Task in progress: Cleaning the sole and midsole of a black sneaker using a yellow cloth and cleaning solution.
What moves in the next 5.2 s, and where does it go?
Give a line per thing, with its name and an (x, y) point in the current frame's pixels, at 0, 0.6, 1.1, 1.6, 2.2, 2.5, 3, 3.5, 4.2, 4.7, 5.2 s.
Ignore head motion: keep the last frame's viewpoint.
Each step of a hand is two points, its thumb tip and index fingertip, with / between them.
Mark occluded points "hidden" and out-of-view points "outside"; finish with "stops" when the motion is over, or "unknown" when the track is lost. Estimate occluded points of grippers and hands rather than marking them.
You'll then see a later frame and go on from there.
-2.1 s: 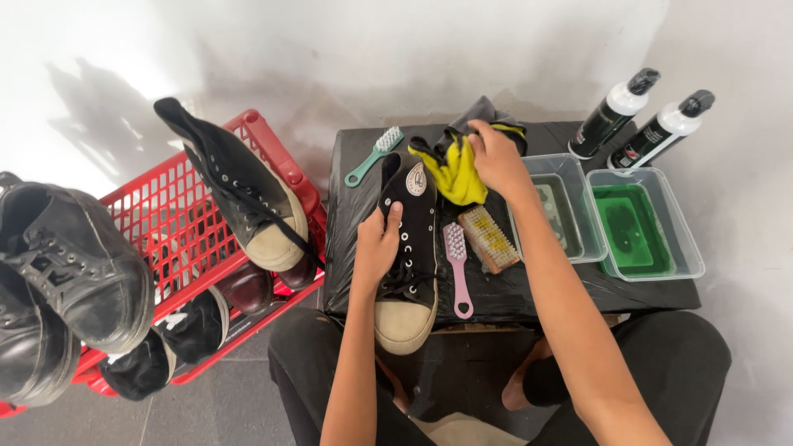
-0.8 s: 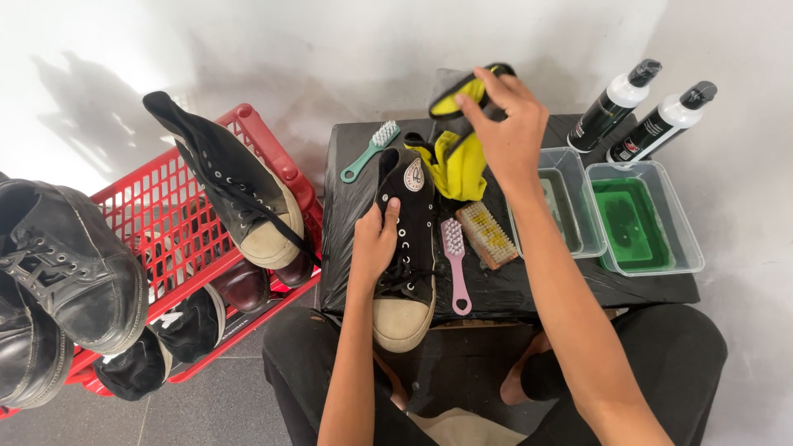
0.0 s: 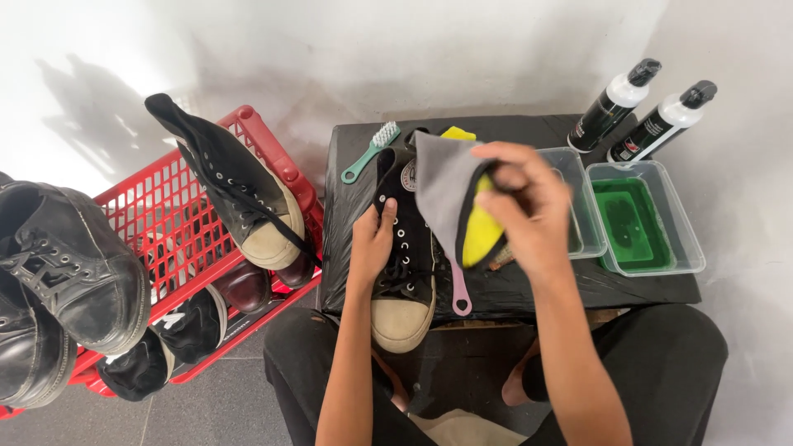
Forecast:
black high-top sneaker: (403, 251) (401, 245) (379, 238) (385, 236) (397, 239) (397, 237) (390, 237) (394, 238) (407, 234) (397, 215) (398, 228)
grey and yellow cloth with black trim: (461, 198) (453, 199) (476, 165) (469, 184) (414, 198) (406, 191) (400, 192) (406, 193) (420, 192) (418, 257) (411, 201)
left hand: (384, 203)/(389, 192) (384, 196)/(396, 209) (338, 195)/(355, 208) (345, 187)/(368, 194) (390, 200)/(376, 179) (380, 194)/(396, 195) (367, 197)/(384, 217) (391, 193)/(394, 201) (398, 188)/(375, 194) (380, 183)/(380, 190) (396, 195)/(311, 176)
right hand: (480, 193)/(481, 157) (460, 214)/(462, 197) (500, 186)/(481, 154) (518, 195)/(493, 169) (400, 221)/(401, 167) (392, 206)/(390, 183) (397, 207)/(391, 189) (400, 206)/(406, 169) (411, 201)/(416, 177) (399, 281)/(406, 236) (385, 187)/(401, 169)

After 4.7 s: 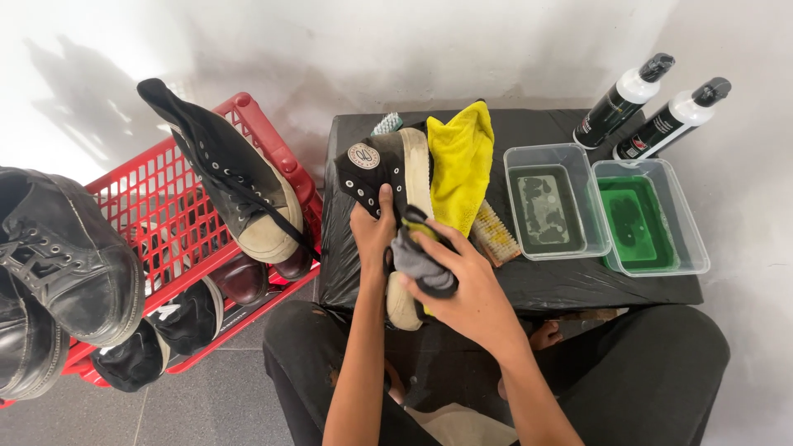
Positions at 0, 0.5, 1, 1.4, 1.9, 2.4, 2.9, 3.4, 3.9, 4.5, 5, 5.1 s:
black high-top sneaker: (399, 211) (400, 224) (400, 227) (397, 208) (399, 212) (398, 207) (398, 203) (392, 210) (392, 225) (382, 228) (385, 232) (386, 233)
grey and yellow cloth with black trim: (423, 256) (415, 197) (413, 188) (421, 247) (404, 291) (419, 256) (411, 296) (430, 235) (412, 291) (413, 260) (403, 191) (399, 189)
left hand: (382, 177)/(382, 184) (399, 190)/(310, 169) (385, 185)/(369, 176) (381, 188)/(348, 172) (379, 191)/(356, 173) (430, 195)/(393, 160) (413, 202)/(375, 170) (412, 199)/(376, 170) (398, 196)/(367, 173) (384, 196)/(367, 174) (382, 199)/(369, 170) (379, 203)/(365, 172)
right hand: (402, 281)/(410, 235) (388, 182)/(405, 164) (398, 177)/(408, 160) (397, 262)/(419, 222) (383, 289)/(409, 238) (418, 226)/(431, 213) (370, 320)/(428, 238) (424, 205)/(439, 248) (364, 328)/(419, 242) (400, 244)/(403, 237) (390, 159)/(394, 191) (382, 155)/(392, 184)

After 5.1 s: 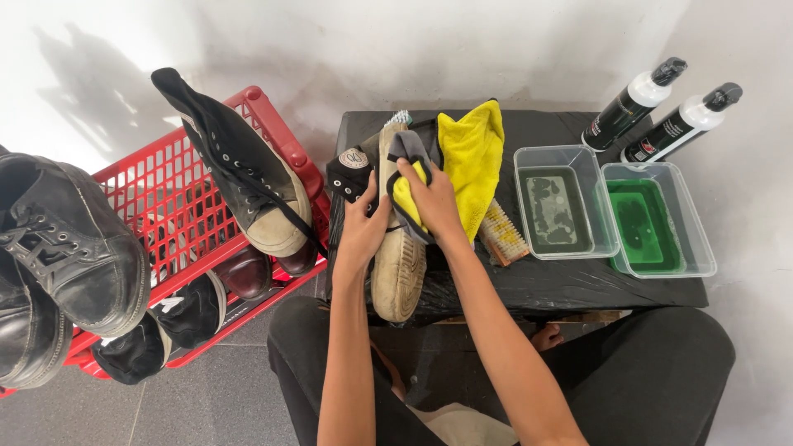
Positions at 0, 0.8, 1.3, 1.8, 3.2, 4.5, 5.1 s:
grey and yellow cloth with black trim: (408, 186) (421, 216) (419, 158) (419, 199) (425, 197) (419, 206) (427, 169)
left hand: (386, 200)/(373, 169) (398, 193)/(370, 165) (403, 190)/(379, 161) (390, 192)/(374, 165) (399, 194)/(377, 168) stops
right hand: (392, 152)/(400, 181) (409, 216)/(418, 178) (413, 142)/(413, 136) (402, 188)/(423, 221) (418, 190)/(411, 168) (402, 211)/(426, 193) (422, 167)/(426, 142)

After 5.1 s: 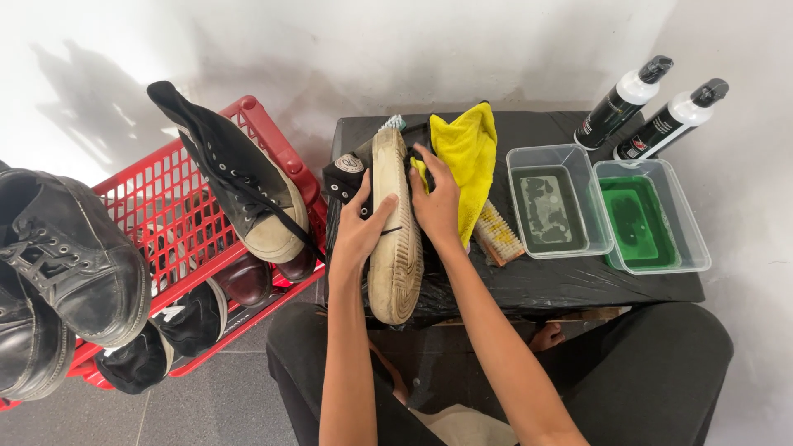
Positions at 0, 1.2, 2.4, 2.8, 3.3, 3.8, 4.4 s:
black high-top sneaker: (392, 225) (405, 225) stops
grey and yellow cloth with black trim: (420, 171) (435, 219) (431, 227) (424, 265) (422, 202) (425, 225) (448, 214)
left hand: (395, 194)/(370, 168) (416, 214)/(383, 174) (401, 201)/(383, 162) (401, 200)/(383, 163) stops
right hand: (415, 169)/(418, 144) (428, 206)/(422, 186) (429, 250)/(423, 206) (413, 303)/(409, 254) (426, 212)/(412, 174) (414, 235)/(404, 210) (466, 212)/(461, 178)

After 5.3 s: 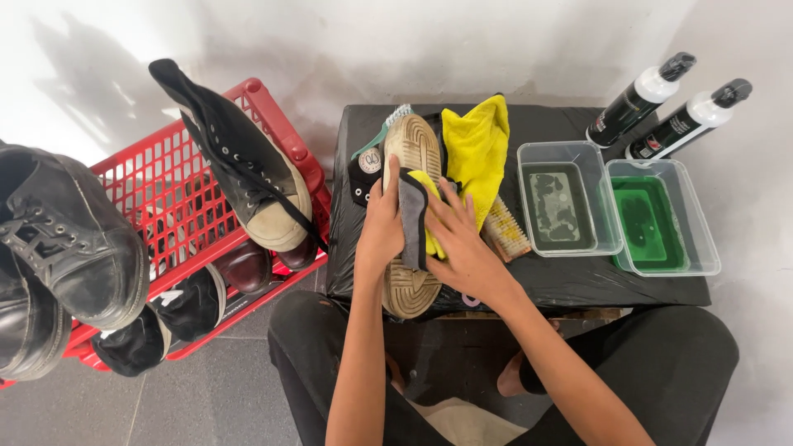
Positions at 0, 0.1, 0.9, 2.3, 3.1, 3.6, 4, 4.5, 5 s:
grey and yellow cloth with black trim: (420, 217) (420, 215) (426, 222) (425, 237) (418, 254) (435, 156) (434, 207) (435, 201) (439, 225)
right hand: (418, 246)/(405, 210) (419, 244)/(402, 214) (433, 238)/(417, 238) (406, 273)/(411, 225) (406, 267)/(405, 251) (428, 173)/(422, 158) (438, 235)/(424, 218) (436, 188)/(425, 149) (434, 227)/(421, 188)

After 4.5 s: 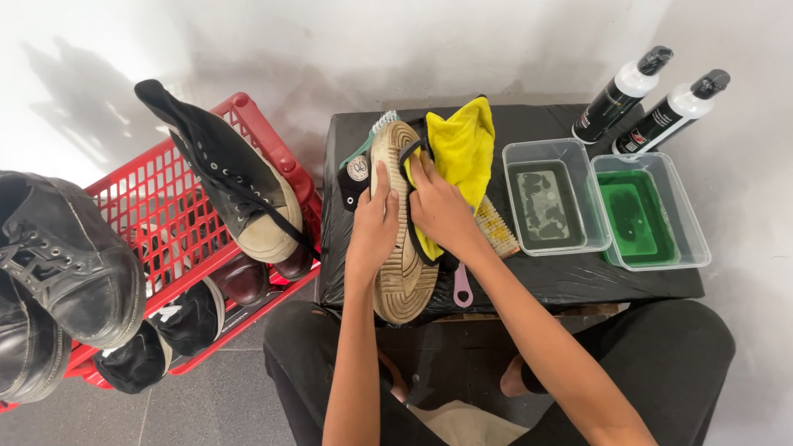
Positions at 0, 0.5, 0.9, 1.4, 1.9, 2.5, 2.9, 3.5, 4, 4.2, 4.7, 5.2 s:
grey and yellow cloth with black trim: (421, 204) (424, 228) (421, 215) (420, 225) (412, 207) (421, 211) (423, 229) (400, 211) (397, 209) (403, 209) (412, 187) (413, 216)
left hand: (390, 193)/(379, 161) (393, 188)/(381, 154) (394, 184)/(384, 153) (387, 194)/(377, 159) (388, 193)/(375, 163) (399, 199)/(378, 162) (411, 206)/(354, 172) (413, 244)/(375, 217) (415, 245)/(366, 203) (417, 243)/(365, 197) (419, 244)/(380, 211) (419, 240)/(383, 219)
right hand: (420, 191)/(409, 153) (419, 230)/(405, 192) (417, 195)/(410, 161) (408, 212)/(412, 188) (402, 185)/(386, 149) (421, 173)/(413, 139) (424, 199)/(412, 168) (384, 224)/(367, 225) (385, 226)/(375, 236) (389, 217)/(374, 228) (380, 175)/(370, 174) (408, 223)/(383, 210)

